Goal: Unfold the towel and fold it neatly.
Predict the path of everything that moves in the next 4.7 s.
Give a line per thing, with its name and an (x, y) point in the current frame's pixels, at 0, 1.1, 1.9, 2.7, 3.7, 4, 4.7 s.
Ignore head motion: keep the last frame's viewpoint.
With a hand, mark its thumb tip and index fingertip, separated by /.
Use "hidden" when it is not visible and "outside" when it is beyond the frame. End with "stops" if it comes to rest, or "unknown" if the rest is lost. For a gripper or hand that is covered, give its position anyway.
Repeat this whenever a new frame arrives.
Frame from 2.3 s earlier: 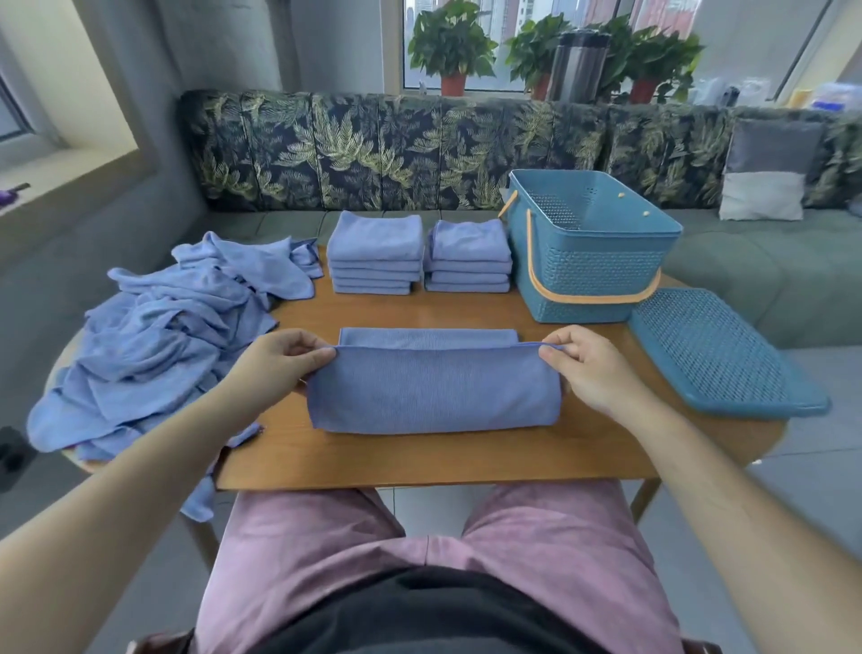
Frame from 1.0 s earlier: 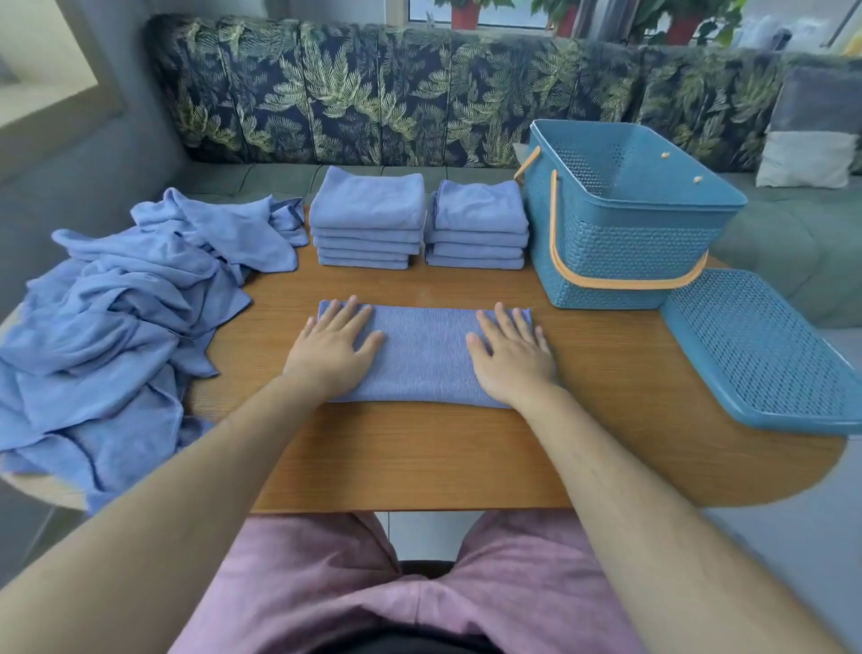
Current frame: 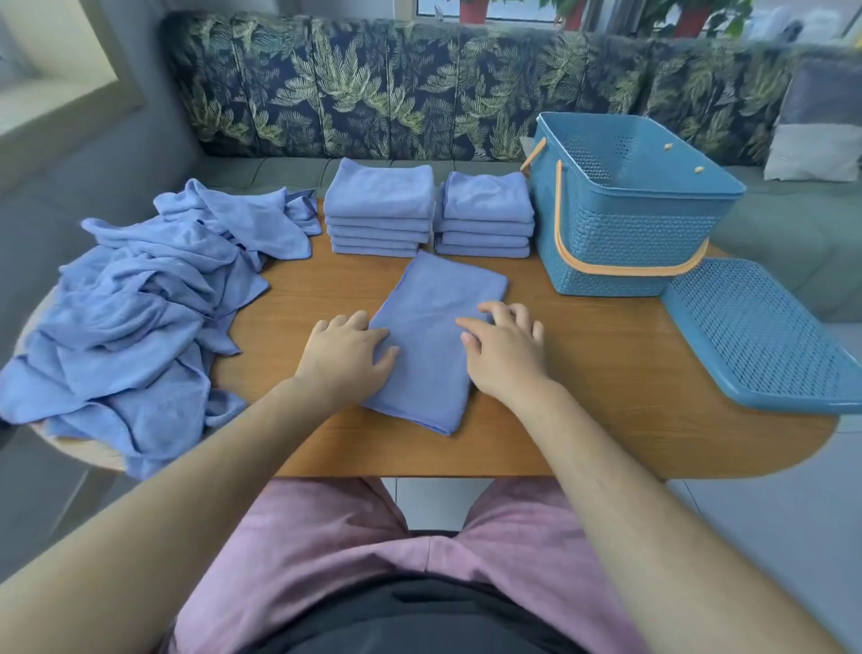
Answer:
blue microfiber towel: (431, 340) (436, 350) (439, 336) (440, 330) (479, 174) (481, 193) (485, 191)
left hand: (393, 347)/(382, 344) (376, 439)/(379, 411) (383, 292)/(381, 300) (437, 320)/(440, 291) (464, 172)/(457, 151) (475, 188)/(470, 186) (350, 212)/(356, 190)
right hand: (466, 333)/(457, 319) (509, 436)/(484, 412) (496, 312)/(498, 318) (449, 326)/(455, 296) (503, 182)/(513, 157) (486, 188)/(487, 178) (380, 209)/(380, 189)

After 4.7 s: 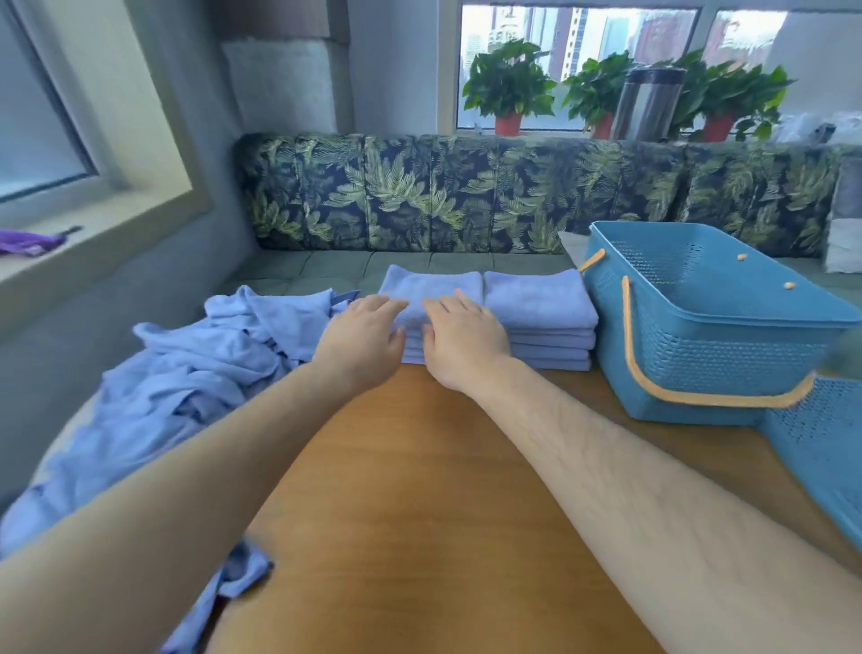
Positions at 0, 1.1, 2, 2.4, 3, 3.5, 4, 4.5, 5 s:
blue towel with Yoga Fitness print: (285, 321) (266, 329) (371, 416) (323, 430) (302, 432) (320, 433) (366, 464) (403, 529) (453, 537)
blue microfiber towel: hidden hidden (216, 399) (175, 415) (142, 372) (106, 399) (134, 422) stops
left hand: (396, 328)/(403, 303) (239, 326)/(248, 324) (345, 429)/(334, 413) (272, 445)/(258, 399) (127, 314)/(148, 288) (213, 377)/(225, 324) (336, 389)/(319, 400) (345, 451)/(321, 458) (372, 501)/(364, 489)
right hand: (428, 325)/(428, 302) (258, 338)/(244, 319) (412, 429)/(415, 420) (315, 412)/(296, 388) (163, 336)/(156, 319) (317, 379)/(314, 360) (391, 460)/(396, 450) (417, 460)/(429, 458) (530, 522)/(532, 503)

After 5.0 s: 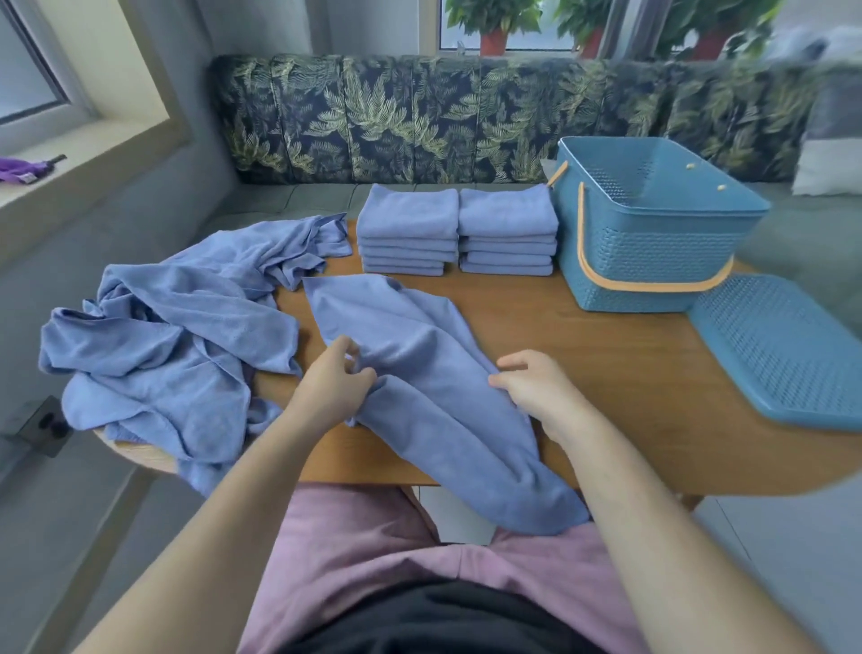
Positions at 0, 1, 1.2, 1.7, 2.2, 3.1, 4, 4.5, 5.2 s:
blue towel with Yoga Fitness print: (431, 384) (433, 399) (436, 403) (443, 307) (454, 176) (471, 262) (461, 338) (460, 361) (460, 391)
left hand: (367, 368)/(360, 360) (338, 360)/(323, 347) (331, 356)/(313, 338) (304, 236)/(304, 211) (276, 71)/(268, 33) (333, 121)/(330, 108) (363, 363)/(362, 361) (359, 371)/(357, 401) (453, 420)/(434, 380)
right hand: (493, 380)/(497, 371) (533, 360)/(532, 367) (540, 350)/(542, 338) (586, 227)/(559, 230) (639, 70)/(618, 47) (610, 130)/(605, 120) (567, 373)/(556, 369) (561, 402)/(562, 418) (489, 420)/(500, 378)

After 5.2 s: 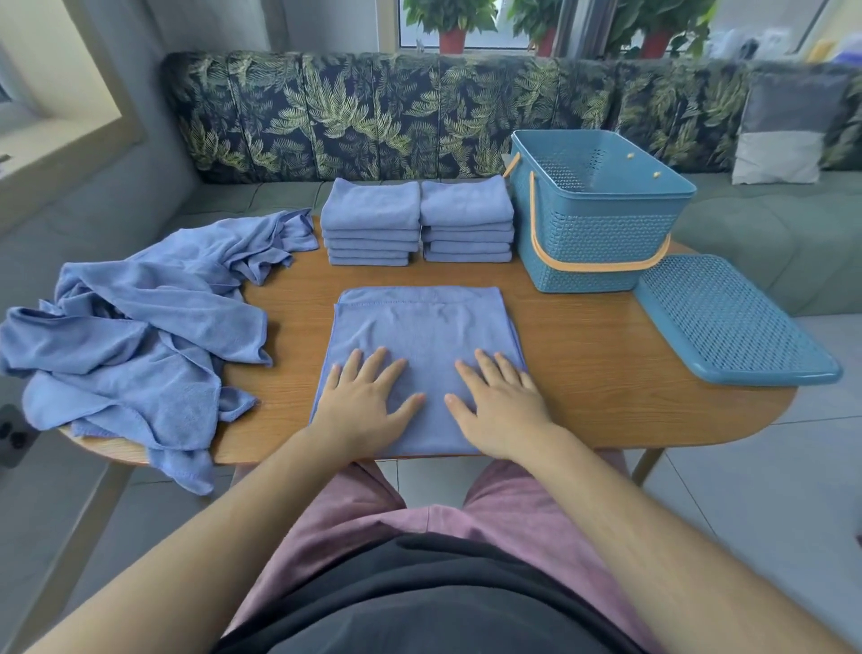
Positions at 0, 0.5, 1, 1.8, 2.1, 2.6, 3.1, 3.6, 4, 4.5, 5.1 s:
blue towel with Yoga Fitness print: (424, 367) (429, 406) (429, 410) (429, 414) (428, 411) (422, 341) (414, 156) (404, 250) (405, 193) (401, 328) (409, 338)
left hand: (418, 395)/(401, 361) (422, 400)/(412, 369) (361, 341)/(347, 340) (349, 336)/(348, 336) (347, 329)/(347, 332) (330, 239)/(329, 239) (270, 66)/(266, 75) (282, 102)/(277, 108) (283, 157)/(282, 159) (306, 325)/(301, 334) (328, 289)/(323, 298)
right hand: (453, 394)/(463, 356) (458, 384)/(461, 361) (496, 340)/(497, 335) (500, 329)/(497, 329) (507, 320)/(504, 324) (523, 238)/(515, 231) (560, 81)/(554, 80) (544, 116)/(537, 120) (527, 162)/(514, 161) (505, 342)/(499, 342) (495, 300)/(493, 301)

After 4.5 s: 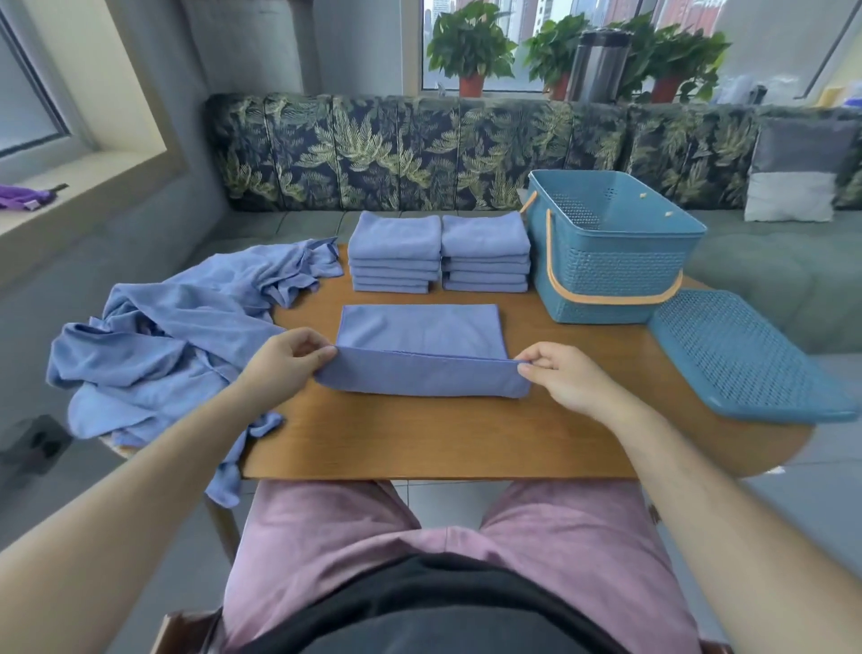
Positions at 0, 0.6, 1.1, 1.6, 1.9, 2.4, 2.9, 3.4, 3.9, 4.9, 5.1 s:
blue towel with Yoga Fitness print: (423, 353) (428, 363) (432, 363) (425, 364) (423, 364) (449, 362) (454, 366) (456, 364) (455, 367) (451, 341) (452, 340)
left hand: (334, 348)/(329, 356) (354, 314)/(348, 322) (401, 325)/(397, 315) (391, 348)/(383, 326) (390, 349)/(397, 326) (419, 391)/(409, 382) (409, 436)/(412, 422) (409, 418)/(406, 417) (408, 429)/(407, 417) (429, 323)/(426, 314) (447, 325)/(446, 308)
right hand: (521, 370)/(516, 370) (512, 329)/(510, 330) (481, 333)/(472, 309) (471, 350)/(476, 329) (452, 349)/(454, 329) (470, 368)/(455, 358) (518, 440)/(493, 425) (509, 421)/(498, 411) (498, 429)/(491, 422) (472, 330)/(478, 310) (460, 329)/(463, 305)

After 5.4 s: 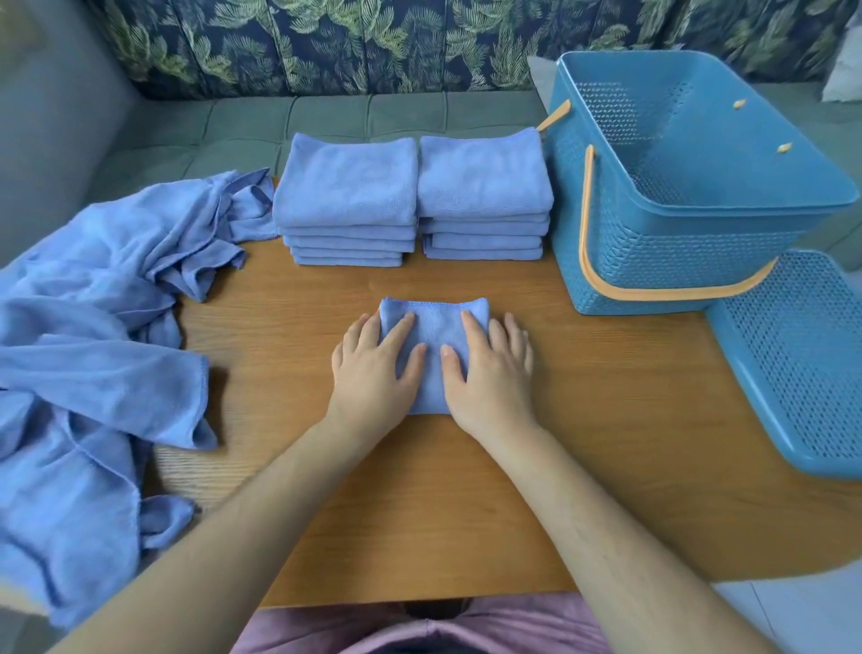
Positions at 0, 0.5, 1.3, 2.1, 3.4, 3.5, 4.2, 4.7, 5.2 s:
blue towel with Yoga Fitness print: (432, 355) (384, 246) (351, 173) (345, 174) stops
blue microfiber towel: (88, 380) (88, 380) (88, 380) (88, 380) (416, 386) (410, 390) (407, 402) (453, 385) (482, 380)
left hand: (421, 349)/(408, 319) (344, 227)/(344, 185) (344, 158)/(343, 138) outside/(26, 258) (400, 357)/(401, 344) (399, 387)/(394, 373) (342, 337)/(353, 305) (431, 382)/(424, 406) (397, 329)/(390, 346)
right hand: (447, 348)/(467, 316) (415, 246)/(422, 183) (356, 161)/(362, 139) (42, 301)/(32, 258) (451, 377)/(446, 367) (476, 401)/(479, 410) (438, 356)/(457, 389) (534, 371)/(534, 368) (570, 337)/(587, 333)

